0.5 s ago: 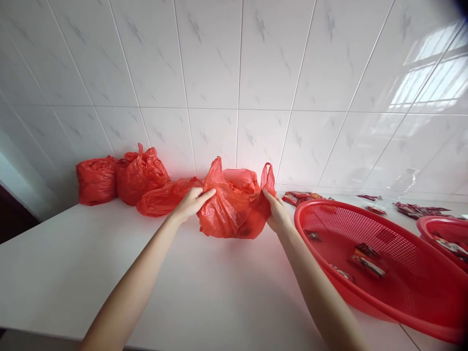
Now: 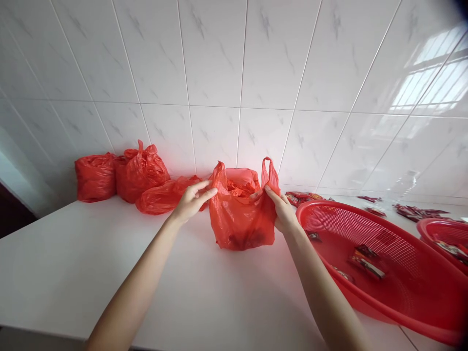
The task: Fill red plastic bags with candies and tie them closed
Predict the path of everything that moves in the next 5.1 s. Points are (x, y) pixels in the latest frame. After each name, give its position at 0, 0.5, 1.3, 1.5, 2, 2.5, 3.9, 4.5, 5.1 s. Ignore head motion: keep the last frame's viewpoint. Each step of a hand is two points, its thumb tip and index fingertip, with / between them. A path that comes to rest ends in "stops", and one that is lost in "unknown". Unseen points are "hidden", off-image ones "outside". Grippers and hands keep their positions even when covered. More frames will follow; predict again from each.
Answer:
red plastic bag filled with candies: (244, 218) (238, 218) (240, 221) (241, 220) (244, 224) (243, 227) (237, 231) (234, 237) (245, 236)
left hand: (218, 190)/(222, 186) (224, 179)/(225, 177) (246, 172)/(251, 176) (241, 170)/(246, 177) (246, 177)/(249, 173) (252, 187)/(250, 183) (235, 194)/(237, 194) (224, 205)/(224, 200) (255, 194)/(254, 201)
right hand: (266, 186)/(261, 194) (264, 186)/(260, 196) (254, 192)/(254, 202) (259, 191)/(254, 204) (255, 190)/(252, 199) (245, 203)/(250, 210) (250, 214)/(249, 216) (253, 223)/(250, 226) (238, 223)/(235, 199)

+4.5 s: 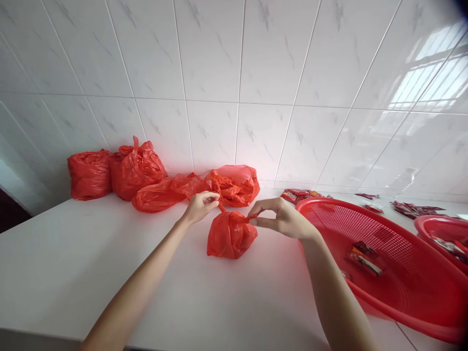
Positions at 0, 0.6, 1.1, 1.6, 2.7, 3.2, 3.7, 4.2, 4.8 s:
red plastic bag filled with candies: (231, 235) (243, 235) (236, 238) (245, 236) (236, 242) (229, 231) (231, 235) (229, 246) (230, 245)
left hand: (222, 203)/(222, 198) (253, 192)/(252, 199) (244, 187)/(243, 190) (249, 232)/(250, 199) (244, 212)/(247, 209) (240, 205)/(237, 209) (239, 204)/(237, 208) (240, 212)/(234, 211) (234, 203)/(234, 210)
right hand: (251, 222)/(248, 224) (235, 221)/(233, 197) (230, 212)/(229, 216) (236, 208)/(236, 210) (230, 225)/(226, 222) (235, 220)/(234, 221) (237, 217)/(237, 223) (234, 228)/(231, 226) (232, 225)/(239, 224)

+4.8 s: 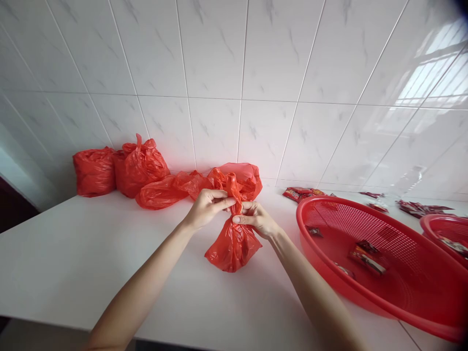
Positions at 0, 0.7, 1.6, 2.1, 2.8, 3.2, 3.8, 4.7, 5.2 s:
red plastic bag filled with candies: (233, 242) (222, 227) (68, 215) (78, 216) stops
thin red plastic bag: hidden hidden hidden (234, 187) (231, 189) (236, 180) (238, 178) (211, 227) (207, 242)
red bag stuffed with spare bags: (237, 182) (237, 182) (237, 182) (237, 182) (237, 182) (246, 189) (245, 191) (243, 187) (243, 186)
left hand: (237, 201)/(237, 208) (210, 192)/(211, 197) (119, 179)/(106, 163) (241, 180)/(239, 177) (238, 177)/(236, 175) (236, 162)/(236, 155) (237, 157)/(236, 152) (198, 200)/(202, 190) (205, 209)/(202, 198)
right hand: (235, 222)/(241, 222) (235, 211)/(229, 205) (236, 256)/(232, 240) (236, 285)/(226, 252) (237, 291)/(227, 257) (236, 291)/(227, 256) (238, 219)/(238, 195) unknown

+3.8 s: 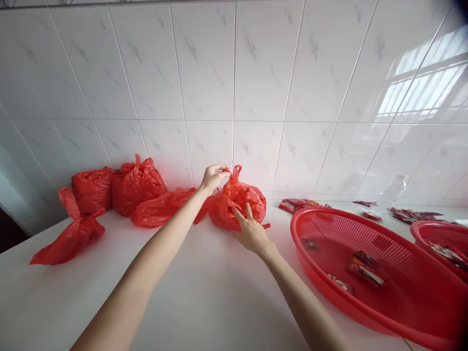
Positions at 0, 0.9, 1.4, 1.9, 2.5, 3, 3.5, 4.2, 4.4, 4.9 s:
thin red plastic bag: (233, 193) (205, 244) (202, 260) (224, 274) (225, 265) (232, 255) (223, 253) (230, 249) (231, 250) (228, 256)
left hand: (231, 174)/(230, 168) (192, 218)/(196, 208) (200, 227)/(197, 216) (209, 247)/(211, 248) (198, 250)/(203, 232) (217, 259)/(226, 253) (216, 228)/(220, 229) (213, 235)/(223, 237) (226, 247)/(233, 252) (212, 259)/(202, 263)

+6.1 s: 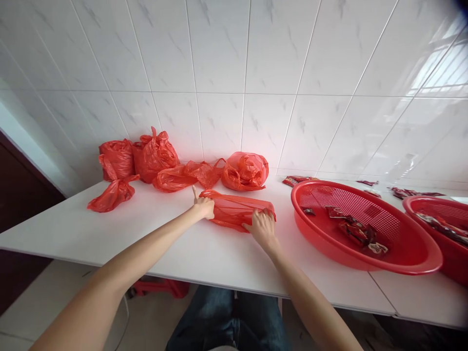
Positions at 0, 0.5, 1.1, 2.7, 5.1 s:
left hand: (211, 216)/(214, 206) (223, 216)/(228, 219) (217, 223)/(219, 216) (221, 223)/(233, 206) (231, 198)/(233, 194)
right hand: (246, 222)/(253, 218) (246, 220)/(247, 227) (256, 224)/(257, 223) (263, 225)/(261, 219) (380, 244)/(366, 237)

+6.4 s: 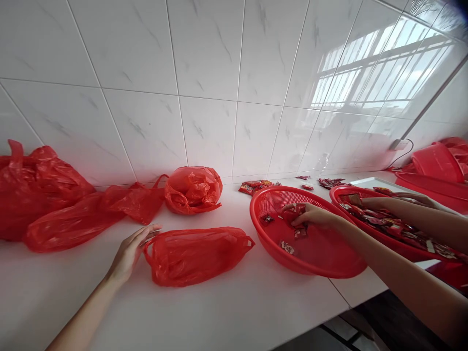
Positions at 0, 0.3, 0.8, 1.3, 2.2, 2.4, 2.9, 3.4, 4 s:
thin red plastic bag: (199, 255) (199, 255) (199, 255) (199, 255) (198, 260) (205, 256) (206, 252) (207, 246) (205, 242)
handful of wrapped candies: (297, 216) (283, 195) (195, 243) (197, 255) (196, 264) (199, 263) (204, 257) (202, 252) (198, 253)
dark red candy packet: hidden hidden hidden hidden (206, 241) (228, 213) (265, 216) (263, 220) hidden
left hand: (149, 228)/(159, 227) (147, 228)/(157, 226) (147, 230)/(156, 225) (154, 236)/(161, 230) (174, 256)/(181, 247) (174, 255)/(181, 247) (205, 283)/(207, 273) (190, 270)/(203, 251) (175, 253)/(186, 237)
right hand: (293, 224)/(282, 211) (278, 204)/(270, 187) (201, 245)/(175, 237) (207, 243)/(185, 237) (205, 244)/(191, 238) (234, 219)/(228, 213) (269, 216)/(268, 215) (265, 223)/(262, 221) (265, 223)/(264, 229)

